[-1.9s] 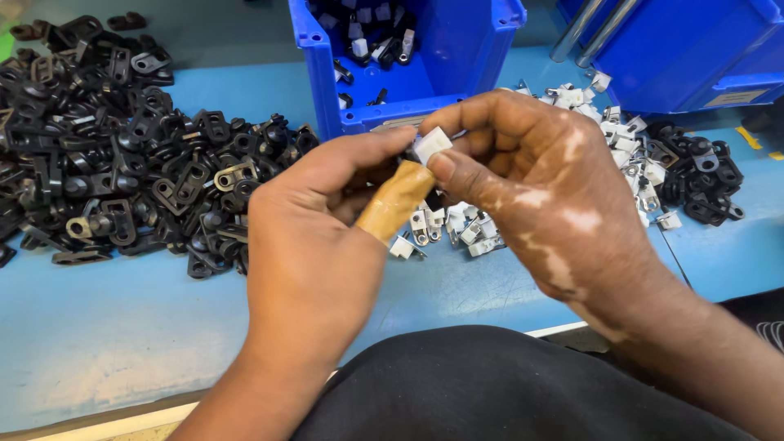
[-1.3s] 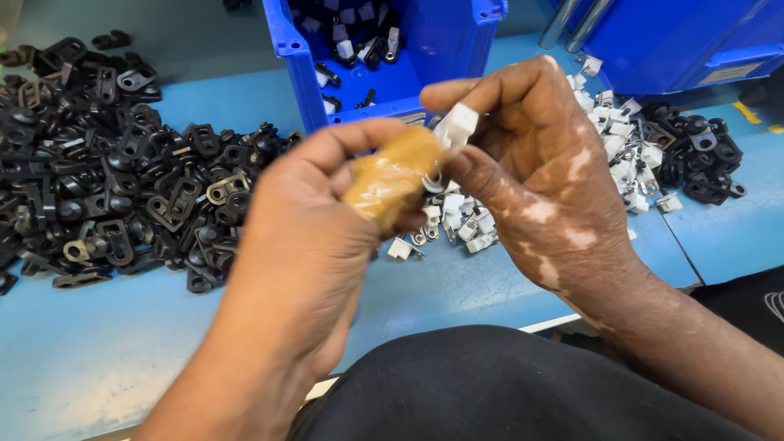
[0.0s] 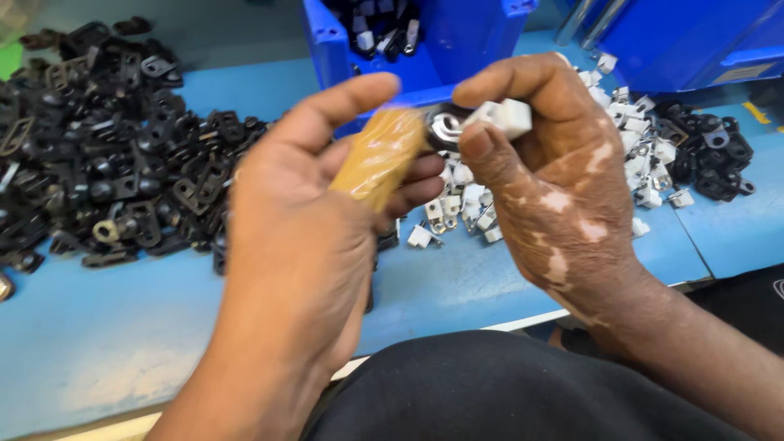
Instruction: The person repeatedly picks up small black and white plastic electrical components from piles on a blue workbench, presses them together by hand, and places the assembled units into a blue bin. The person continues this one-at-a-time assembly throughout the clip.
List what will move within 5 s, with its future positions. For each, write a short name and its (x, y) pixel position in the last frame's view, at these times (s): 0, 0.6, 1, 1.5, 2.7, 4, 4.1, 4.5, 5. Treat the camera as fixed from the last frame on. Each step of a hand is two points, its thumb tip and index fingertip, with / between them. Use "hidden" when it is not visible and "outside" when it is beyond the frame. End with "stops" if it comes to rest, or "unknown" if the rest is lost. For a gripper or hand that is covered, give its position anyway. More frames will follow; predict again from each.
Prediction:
white plastic block with metal tab: (505, 119) (484, 135) (473, 145) (422, 97) hidden hidden hidden hidden hidden
black plastic base: (446, 127) (450, 103) (472, 111) (400, 97) hidden hidden hidden hidden hidden
white plastic block with metal tab: hidden hidden hidden hidden (433, 186) (418, 130) (409, 121) (422, 146) (475, 137)
black plastic base: hidden hidden hidden hidden (411, 171) (396, 148) (382, 133) (403, 200) (439, 163)
left hand: (411, 124)/(395, 83) (422, 111)/(408, 66) (430, 104)/(435, 81) (298, 221)/(302, 201) (371, 232)/(398, 163) (391, 178)/(383, 108) (374, 166)/(335, 95) (394, 149)/(385, 123) (408, 187)/(406, 154)
right hand: (478, 142)/(478, 105) (458, 173)/(489, 114) (434, 203)/(505, 122) (458, 162)/(485, 68) (425, 209)/(416, 184) (417, 145)/(409, 120) (413, 154)/(411, 108) (412, 189)/(440, 131) (415, 165)/(470, 113)

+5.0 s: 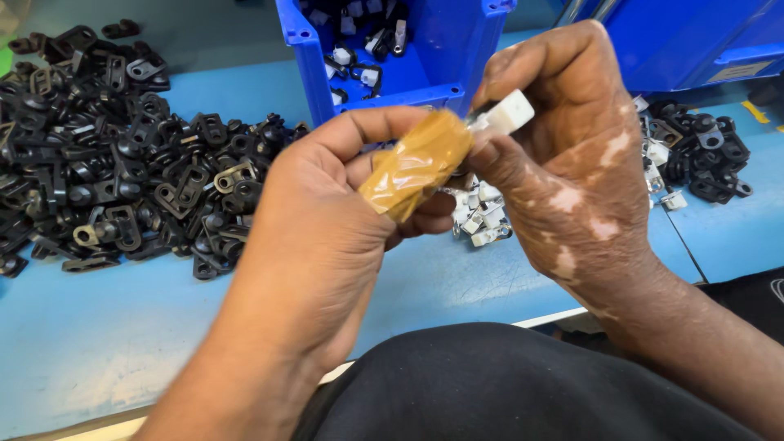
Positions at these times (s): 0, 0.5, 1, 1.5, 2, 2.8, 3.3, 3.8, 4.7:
white plastic block with metal tab: (506, 115) (543, 102) (489, 104) (486, 130) (434, 58) hidden hidden hidden hidden
black plastic base: (467, 145) (466, 118) (455, 65) (467, 107) (416, 51) hidden hidden hidden hidden
white plastic block with metal tab: hidden hidden hidden hidden hidden (429, 173) (414, 174) (400, 189) (416, 139)
black plastic base: hidden hidden hidden hidden hidden (364, 204) (395, 192) (375, 210) (392, 168)
left hand: (434, 170)/(431, 139) (443, 113)/(424, 66) (441, 98)/(419, 48) (415, 137)/(413, 57) (354, 254)/(339, 226) (349, 214)/(348, 184) (368, 192)/(382, 181) (365, 207)/(382, 195) (382, 149)/(382, 125)
right hand: (450, 142)/(499, 95) (496, 104)/(502, 91) (469, 144)/(494, 94) (447, 185)/(518, 112) (435, 131)/(458, 63) (424, 206)/(431, 173) (417, 195)/(409, 165) (409, 191)/(385, 162) (394, 160)/(420, 116)

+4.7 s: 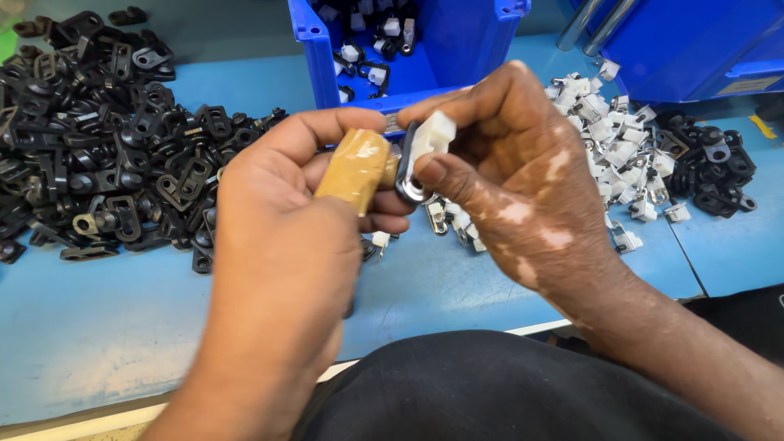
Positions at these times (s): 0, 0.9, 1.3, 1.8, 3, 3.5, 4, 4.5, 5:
white plastic block with metal tab: (434, 136) (462, 101) (503, 96) (473, 166) hidden hidden hidden hidden hidden
black plastic base: (408, 165) (400, 134) (438, 106) (485, 115) hidden hidden hidden hidden hidden
white plastic block with metal tab: hidden hidden hidden hidden hidden (437, 198) (459, 137) (476, 99) (471, 102)
black plastic base: hidden hidden hidden hidden hidden (381, 205) (418, 155) (457, 109) (443, 156)
left hand: (398, 145)/(398, 122) (386, 107)/(382, 79) (396, 152)/(380, 89) (457, 131)/(455, 72) (381, 249)/(377, 225) (361, 205)/(374, 177) (390, 167)/(419, 169) (483, 98)/(468, 33) (439, 106)/(428, 66)
right hand: (412, 157)/(438, 113) (413, 114)/(419, 97) (447, 90)/(444, 78) (431, 216)/(499, 125) (419, 197)/(432, 170) (429, 194)/(431, 176) (468, 155)/(458, 109) (476, 115)/(467, 90) (468, 136)/(500, 77)

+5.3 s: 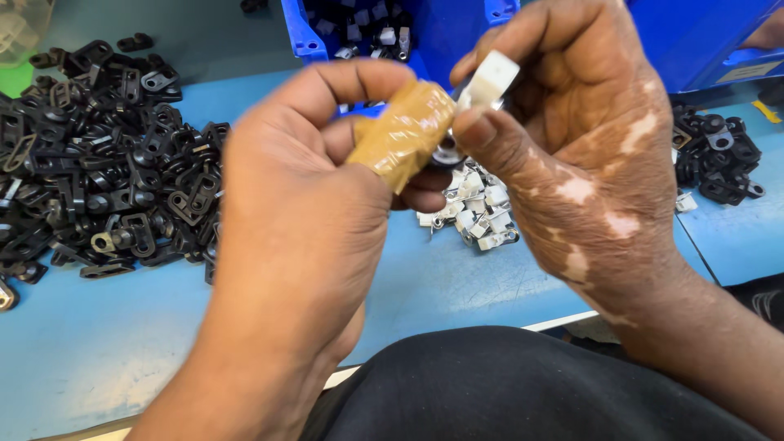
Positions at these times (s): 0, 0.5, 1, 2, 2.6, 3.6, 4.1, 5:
white plastic block with metal tab: (489, 81) (534, 87) (442, 149) (434, 143) hidden hidden hidden hidden
black plastic base: (448, 147) (429, 131) (409, 113) (415, 139) hidden hidden hidden hidden
white plastic block with metal tab: hidden hidden hidden hidden (414, 237) (417, 181) (435, 153) (456, 135)
black plastic base: hidden hidden hidden hidden (354, 235) (400, 213) (410, 164) (435, 190)
left hand: (416, 128)/(409, 107) (418, 91)/(392, 44) (403, 91)/(386, 28) (354, 327)/(348, 294) (342, 213)/(346, 199) (365, 182)/(394, 192) (373, 186)/(398, 167) (409, 185)/(408, 145)
right hand: (471, 126)/(512, 83) (445, 79)/(472, 66) (436, 203)/(473, 139) (444, 171)/(451, 112) (422, 243)/(420, 231) (424, 197)/(419, 166) (431, 165)/(416, 130) (431, 163)/(463, 113)

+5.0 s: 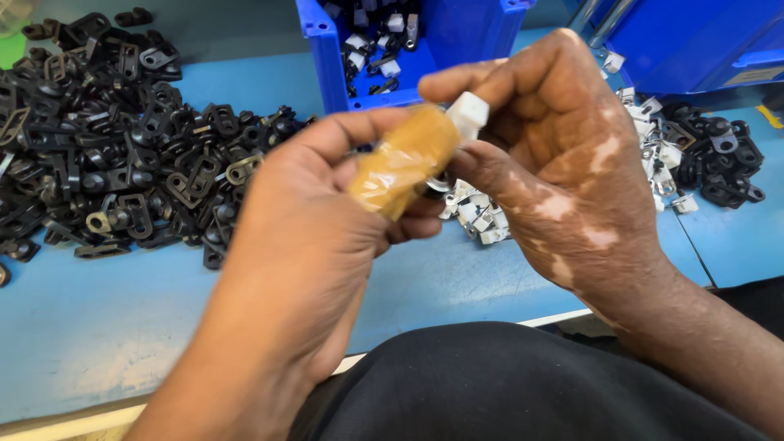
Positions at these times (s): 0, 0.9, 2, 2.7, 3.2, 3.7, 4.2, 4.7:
white plastic block with metal tab: (467, 116) (503, 103) (423, 181) (423, 77) hidden hidden hidden hidden
black plastic base: (441, 175) (423, 128) (424, 135) (441, 58) hidden hidden hidden hidden
white plastic block with metal tab: hidden hidden hidden hidden hidden (407, 175) (429, 174) (436, 166)
black plastic base: hidden hidden hidden hidden hidden (401, 213) (406, 188) (414, 190)
left hand: (414, 170)/(414, 128) (388, 118)/(384, 75) (403, 143)/(402, 65) (349, 239)/(334, 220) (373, 231)/(358, 215) (383, 195)/(387, 164) (370, 175)/(400, 173) (382, 176)/(409, 176)
right hand: (440, 145)/(474, 94) (448, 131)/(464, 109) (376, 248)/(453, 130) (451, 191)/(446, 108) (432, 211)/(420, 205) (408, 176)/(408, 154) (424, 183)/(422, 162) (436, 176)/(425, 142)

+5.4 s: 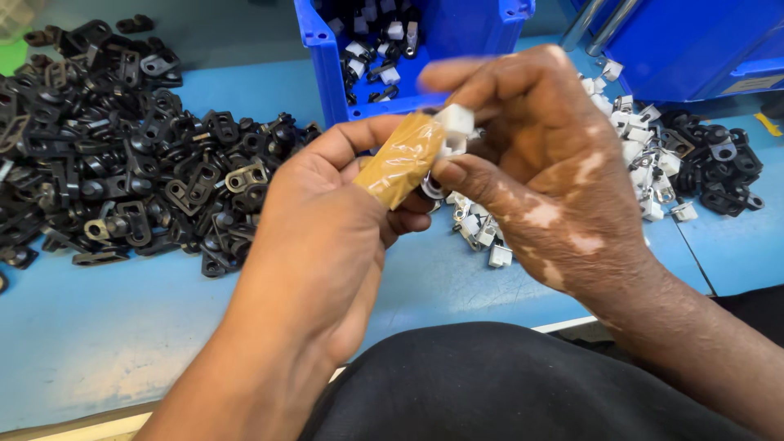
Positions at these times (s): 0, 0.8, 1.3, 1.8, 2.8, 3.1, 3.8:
white plastic block with metal tab: (453, 129) (511, 96) (443, 141) (453, 149) hidden hidden hidden
black plastic base: (431, 184) (449, 122) (419, 155) (444, 122) hidden hidden hidden
white plastic block with metal tab: hidden hidden hidden hidden (460, 235) (442, 178) (435, 123)
black plastic base: hidden hidden hidden hidden (358, 206) (425, 210) (422, 158)
left hand: (420, 148)/(419, 113) (421, 131)/(412, 76) (430, 75)/(414, 33) (405, 157)/(397, 112) (355, 240)/(350, 194) (385, 204)/(402, 187) (404, 170)/(408, 96)
right hand: (442, 169)/(464, 100) (488, 119)/(499, 89) (434, 165)/(448, 114) (432, 190)/(480, 116) (465, 234)/(456, 225) (456, 202)/(450, 159) (429, 141)/(427, 113)

